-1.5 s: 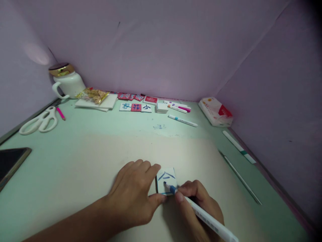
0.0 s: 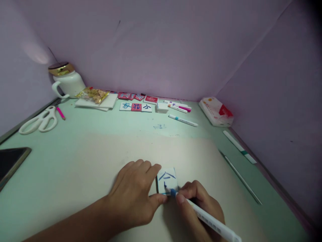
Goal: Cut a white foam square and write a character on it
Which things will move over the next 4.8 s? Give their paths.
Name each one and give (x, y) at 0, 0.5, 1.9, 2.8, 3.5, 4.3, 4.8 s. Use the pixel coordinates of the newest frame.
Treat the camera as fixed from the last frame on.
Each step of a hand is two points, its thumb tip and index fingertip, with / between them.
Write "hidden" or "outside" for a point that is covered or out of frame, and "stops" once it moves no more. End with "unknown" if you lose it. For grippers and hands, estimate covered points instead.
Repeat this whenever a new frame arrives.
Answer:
white marker with blue tip: (204, 216) (202, 213) (208, 213) (205, 220) (208, 218) (208, 239) (211, 228)
right hand: (179, 191)/(182, 205) (178, 191)/(180, 201) (184, 187)/(187, 200) (180, 195)/(184, 207) (183, 192)/(186, 206) (187, 212)/(195, 224) (185, 202)/(190, 214)

